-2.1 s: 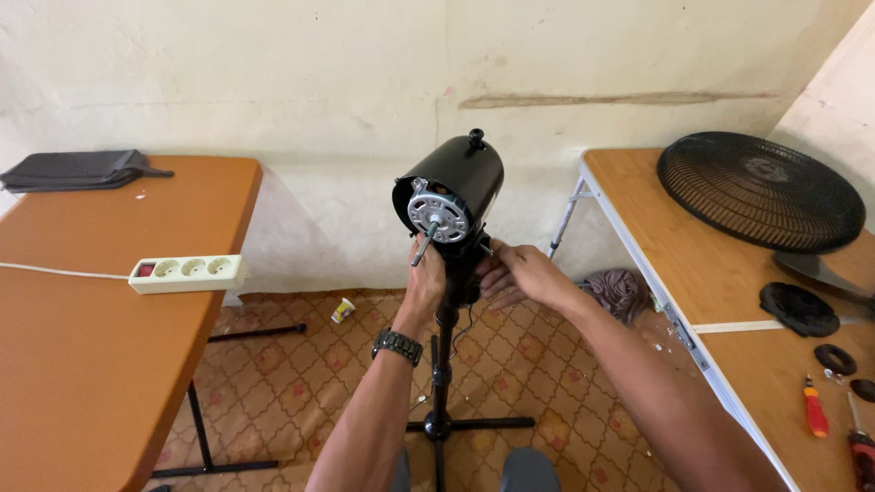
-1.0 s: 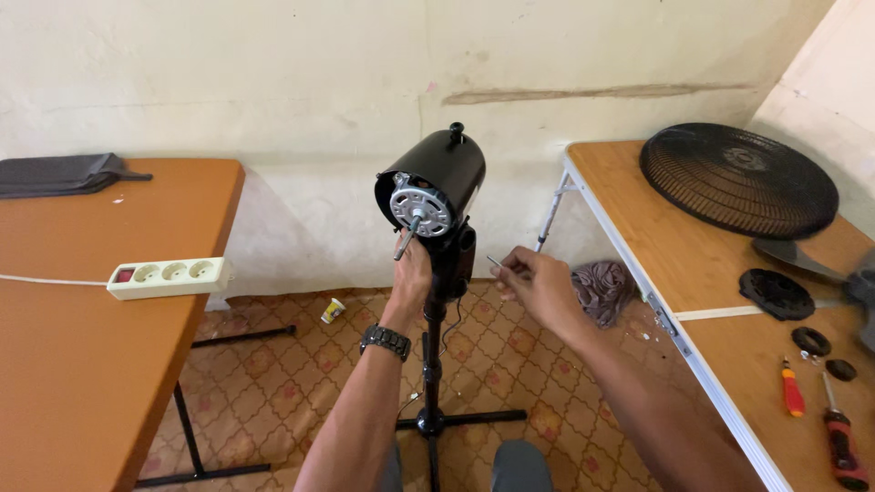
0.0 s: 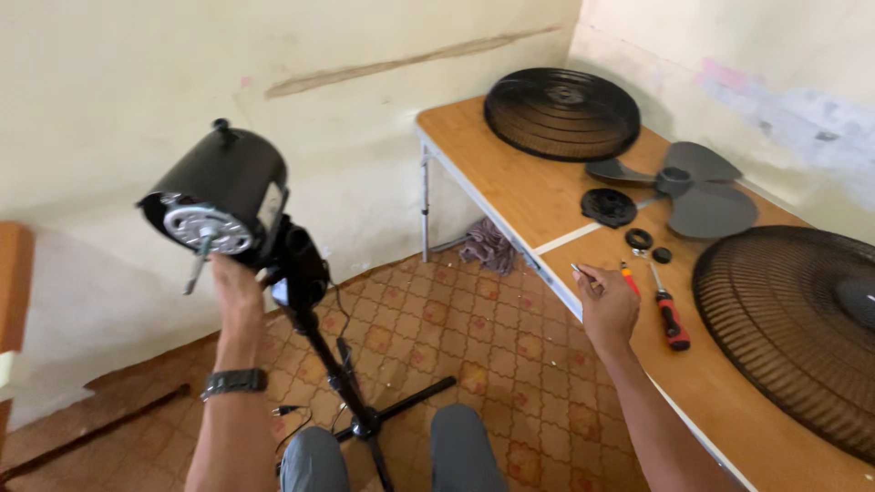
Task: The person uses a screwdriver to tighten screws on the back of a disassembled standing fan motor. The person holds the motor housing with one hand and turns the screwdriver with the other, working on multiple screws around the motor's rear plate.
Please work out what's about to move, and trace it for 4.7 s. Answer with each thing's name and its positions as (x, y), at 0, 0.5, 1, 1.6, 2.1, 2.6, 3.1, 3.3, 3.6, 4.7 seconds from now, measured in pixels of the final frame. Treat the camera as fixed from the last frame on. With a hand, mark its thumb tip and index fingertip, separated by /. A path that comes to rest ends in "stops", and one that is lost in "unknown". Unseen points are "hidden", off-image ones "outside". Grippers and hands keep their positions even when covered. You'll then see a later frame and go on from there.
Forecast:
black standing fan with exposed motor: (219, 200) (117, 239) (260, 189) (347, 178) (350, 179) (353, 177) (347, 171) stops
small metal bolt: (577, 269) (588, 251) (704, 327) stops
left hand: (222, 249)/(241, 237) (121, 287)/(147, 269) (259, 243)/(279, 243) (339, 231)/(358, 239) (341, 229)/(365, 239) (340, 223)/(360, 226) (346, 224)/(364, 236) (343, 221)/(362, 217) (343, 221)/(367, 217) (345, 221)/(358, 205)
right hand: (576, 275)/(582, 266) (586, 261)/(598, 259) (545, 237)/(564, 223) (344, 219)/(379, 107) (350, 212)/(392, 100) (354, 201)/(381, 114) (349, 197)/(378, 106) (350, 194)/(378, 103) (347, 201)/(371, 102) (350, 189)/(379, 108)

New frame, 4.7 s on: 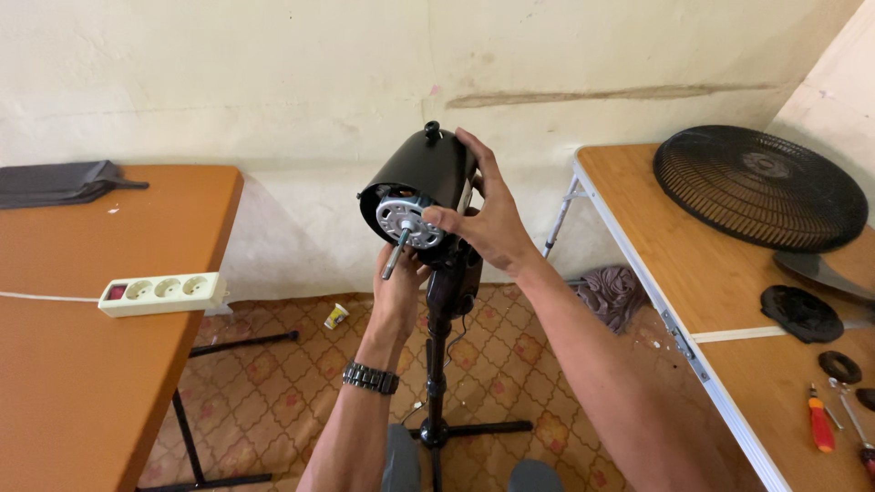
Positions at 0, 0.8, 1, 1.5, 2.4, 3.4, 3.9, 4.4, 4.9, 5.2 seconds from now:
black standing fan with exposed motor: (418, 193) (420, 194) (416, 192) (425, 192) (439, 195) stops
left hand: (405, 242)/(418, 227) (427, 251)/(424, 231) (426, 243)/(431, 234) (424, 246)/(431, 229) (441, 243)/(423, 215) (442, 243)/(426, 226) (432, 243)/(424, 242) (432, 242)/(427, 243) (431, 250)/(434, 242) (428, 252)/(430, 240)
right hand: (426, 219)/(457, 133) (429, 208)/(459, 134) (426, 210)/(452, 131) (438, 207)/(465, 133) (462, 233)/(489, 156) (476, 235)/(494, 159) (458, 262)/(476, 228) (458, 265)/(483, 220) (459, 263)/(474, 235) (456, 271)/(469, 253)

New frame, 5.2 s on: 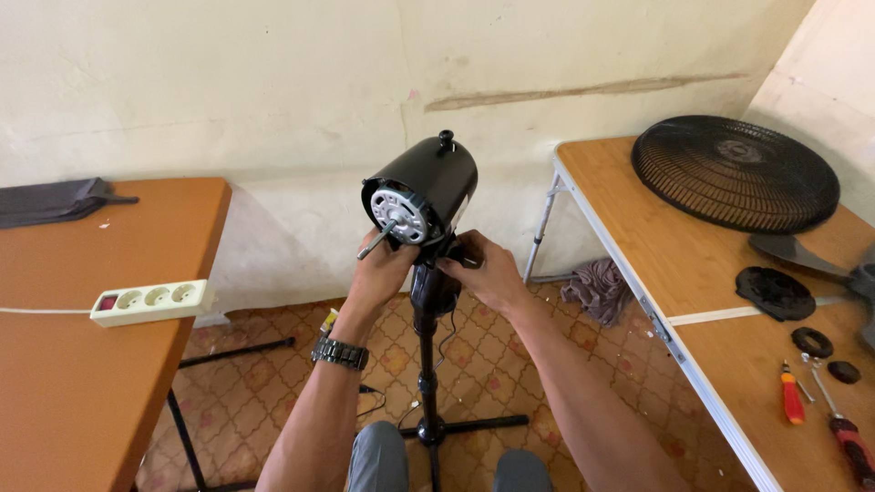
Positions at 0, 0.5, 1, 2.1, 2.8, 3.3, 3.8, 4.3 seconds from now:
black standing fan with exposed motor: (420, 194) (419, 193) (421, 198) (428, 196) (434, 199) stops
right hand: (441, 265)/(454, 248) (433, 279)/(454, 250) (431, 284)/(452, 258) (450, 272)/(455, 259) (453, 274)/(454, 264) (463, 267)/(459, 235) (457, 251)/(451, 256) (474, 244)/(452, 247)

